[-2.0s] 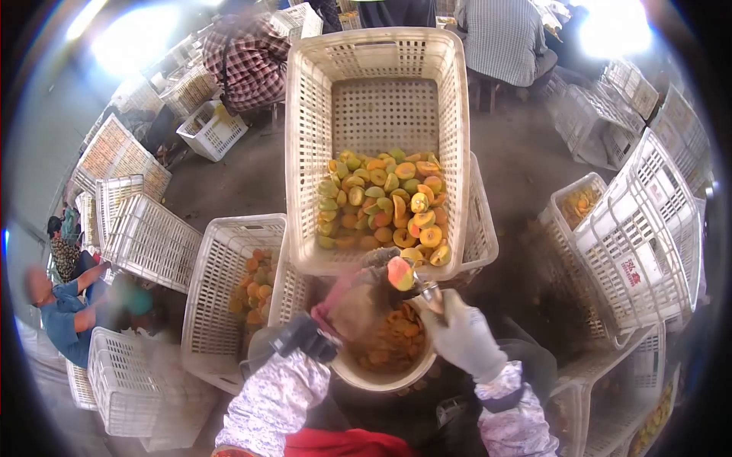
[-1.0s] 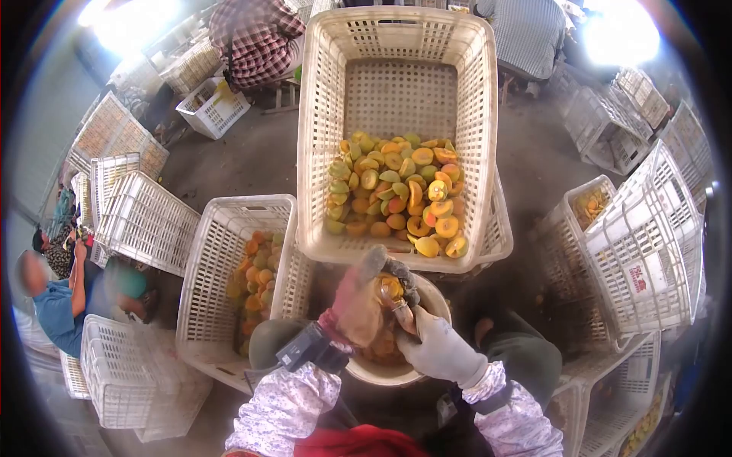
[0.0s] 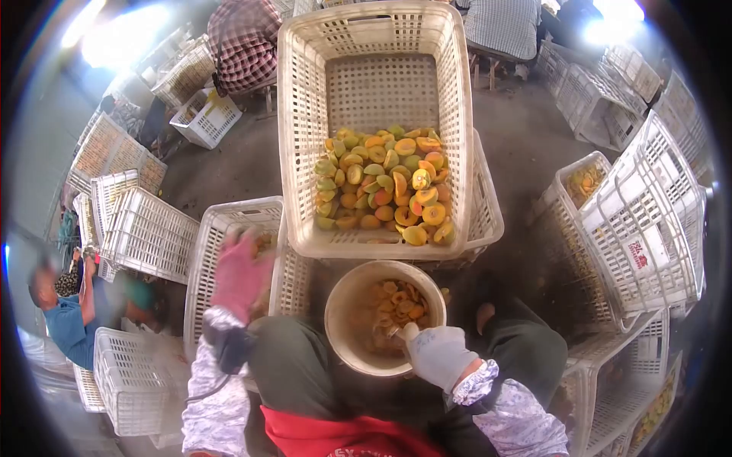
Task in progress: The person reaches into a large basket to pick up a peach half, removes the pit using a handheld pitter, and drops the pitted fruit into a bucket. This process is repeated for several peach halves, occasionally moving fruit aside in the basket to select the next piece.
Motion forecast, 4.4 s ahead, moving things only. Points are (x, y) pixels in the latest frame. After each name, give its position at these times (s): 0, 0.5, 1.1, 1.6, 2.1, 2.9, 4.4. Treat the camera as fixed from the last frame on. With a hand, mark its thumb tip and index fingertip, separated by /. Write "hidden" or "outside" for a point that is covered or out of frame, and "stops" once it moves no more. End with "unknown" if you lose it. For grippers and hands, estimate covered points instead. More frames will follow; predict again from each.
metal loop pitter with wooden handle: (397, 332) (480, 256) (398, 283) (379, 303) (387, 329) (425, 282) (378, 296)
yellow peach half: (414, 235) (407, 232) (381, 268) (373, 278) hidden hidden hidden
yellow-green peach half: hidden hidden hidden hidden hidden (355, 217) (354, 272)
left hand: (273, 251)/(257, 228) (413, 232)/(410, 221) (363, 253)/(385, 255) (347, 245)/(378, 254) (245, 261)/(246, 254) (344, 217)/(353, 208) (347, 257)/(355, 245)
right hand: (407, 351)/(416, 338) (473, 282)/(482, 276) (404, 310)/(408, 282) (378, 328)/(380, 316) (389, 341)/(400, 332) (426, 302)/(436, 291) (376, 322)/(386, 304)

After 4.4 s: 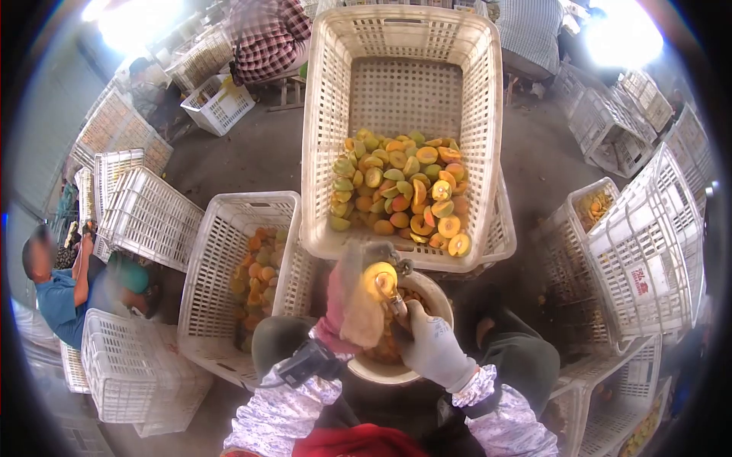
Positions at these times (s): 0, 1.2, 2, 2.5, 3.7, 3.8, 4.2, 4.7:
metal loop pitter with wooden handle: (397, 305) (459, 310) (417, 289) (374, 297) (389, 325) (399, 335) (446, 302) (462, 282)
orange-yellow peach half: hidden hidden (403, 268) (351, 273) (313, 256) (265, 259) hidden hidden
left hand: (376, 264)/(381, 251) (421, 227)/(405, 221) (381, 252)/(405, 243) (328, 242)/(350, 254) (279, 227)/(299, 227) (256, 244)/(258, 233) (407, 226)/(398, 219) (417, 237)/(420, 225)
right hand: (393, 331)/(404, 314) (464, 329)/(476, 318) (420, 313)/(426, 289) (376, 320)/(381, 299) (388, 347)/(398, 347) (402, 348)/(413, 344) (450, 323)/(461, 313) (458, 306)/(470, 297)

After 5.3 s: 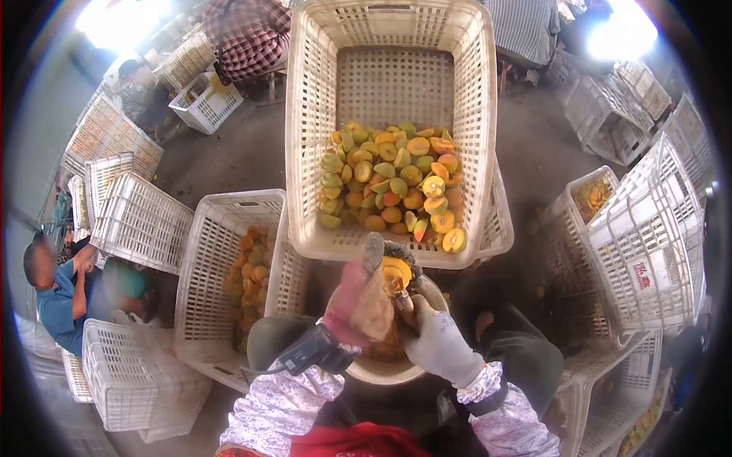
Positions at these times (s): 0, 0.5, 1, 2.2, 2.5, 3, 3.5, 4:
metal loop pitter with wooden handle: (403, 299) (395, 314) (388, 345) (428, 317) (444, 314) (451, 308) (447, 304) (410, 272)
left hand: (371, 243)/(399, 254) (378, 251)/(400, 262) (249, 258)/(251, 247) (463, 199)/(464, 174) (405, 217)/(410, 194) (396, 125)/(390, 118) (416, 201)/(409, 176) (358, 220)/(385, 209)
right hand: (402, 323)/(404, 299) (392, 337)/(390, 336) (395, 360)/(408, 351) (440, 334)/(444, 317) (452, 330)/(461, 313) (455, 322)/(464, 301) (449, 321)/(457, 306) (414, 302)/(424, 276)

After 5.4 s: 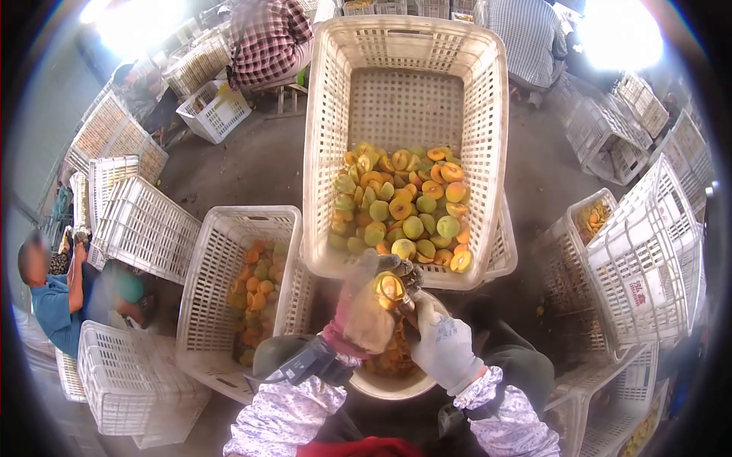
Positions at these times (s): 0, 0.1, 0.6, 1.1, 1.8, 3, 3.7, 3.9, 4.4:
metal loop pitter with wooden handle: (405, 304) (405, 305) (405, 314) (393, 327) (420, 350) (429, 306) (411, 322) (411, 330) (402, 357)
golden peach half: (388, 289) (389, 291) (387, 293) (389, 305) hidden hidden hidden hidden hidden
yellow-green peach half: (403, 248) (403, 248) (403, 248) (403, 248) (403, 248) (417, 289) (400, 300) (396, 307) (290, 299)
left hand: (388, 279)/(395, 261) (385, 271)/(399, 255) (378, 264)/(401, 263) (391, 281)/(403, 277) (284, 277)/(273, 254) (421, 290)/(430, 281) (390, 282)/(408, 281) (409, 304)/(418, 294) (281, 281)/(288, 269)
right hand: (413, 330)/(417, 303) (413, 330)/(416, 302) (408, 335)/(413, 318) (393, 355)/(396, 352) (432, 363)/(440, 354) (439, 332)/(447, 313) (406, 345)/(408, 353) (406, 357)/(424, 377) (407, 371)/(418, 357)

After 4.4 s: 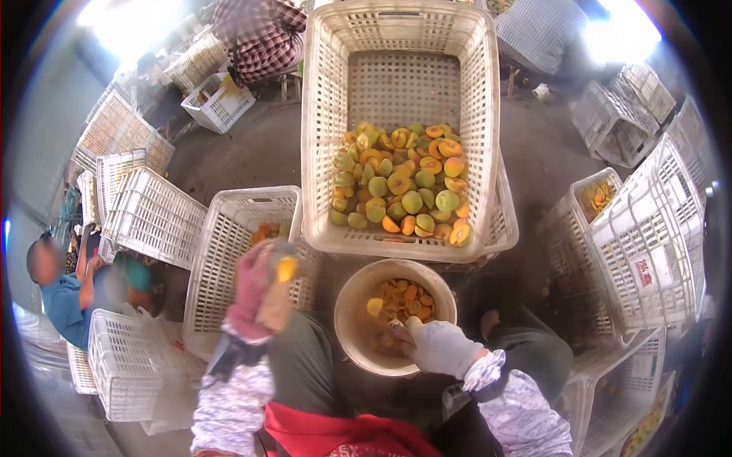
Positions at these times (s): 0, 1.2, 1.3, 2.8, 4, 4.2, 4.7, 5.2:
metal loop pitter with wooden handle: (399, 329) (405, 270) (400, 270) (399, 316) (426, 277) (422, 278) (407, 284) (415, 291)
deep orange peach half: (390, 224) (383, 244) (378, 250) (295, 252) hidden hidden hidden hidden
greenish-yellow peach half: (426, 224) (426, 224) (426, 224) (426, 224) (407, 257) (404, 258) (395, 261) (407, 272)
left hand: (278, 250)/(285, 240) (360, 230)/(383, 222) (356, 237)/(377, 228) (280, 222)/(296, 227) (409, 269)/(411, 233) (390, 240)/(414, 238) (393, 256)/(401, 246) (405, 257)/(413, 258)
right hand: (404, 343)/(415, 330) (413, 294)/(418, 274) (411, 297)/(413, 272) (401, 337)/(406, 328) (429, 301)/(438, 278) (424, 302)/(430, 275) (407, 309)/(416, 284) (421, 312)/(430, 288)

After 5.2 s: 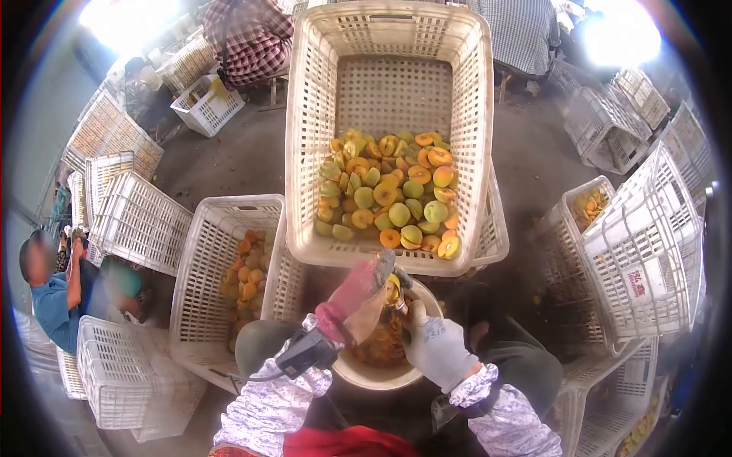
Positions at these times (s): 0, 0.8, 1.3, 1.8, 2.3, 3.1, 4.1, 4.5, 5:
metal loop pitter with wooden handle: (401, 307) (386, 311) (371, 323) (401, 347) (458, 289) (477, 283) (398, 286) (378, 288) (372, 302)
greenish-yellow peach half: (392, 289) (377, 284) (363, 297) hidden hidden hidden hidden hidden hidden
pale yellow-green peach half: hidden hidden hidden hidden hidden hidden (374, 268) (356, 266) (355, 276)
left hand: (390, 274)/(398, 274) (381, 262)/(392, 280) (358, 277)/(371, 272) (247, 273)/(239, 264) (391, 232)/(382, 221) (367, 221)/(358, 211) (370, 258)/(384, 239) (336, 238)/(361, 230) (344, 246)/(365, 237)
right hand: (407, 329)/(416, 305) (381, 338)/(382, 326) (369, 350)/(380, 362) (416, 357)/(422, 353) (460, 309)/(472, 300) (476, 307)/(488, 292) (404, 316)/(407, 286) (385, 317)/(386, 283) (370, 327)/(376, 304)

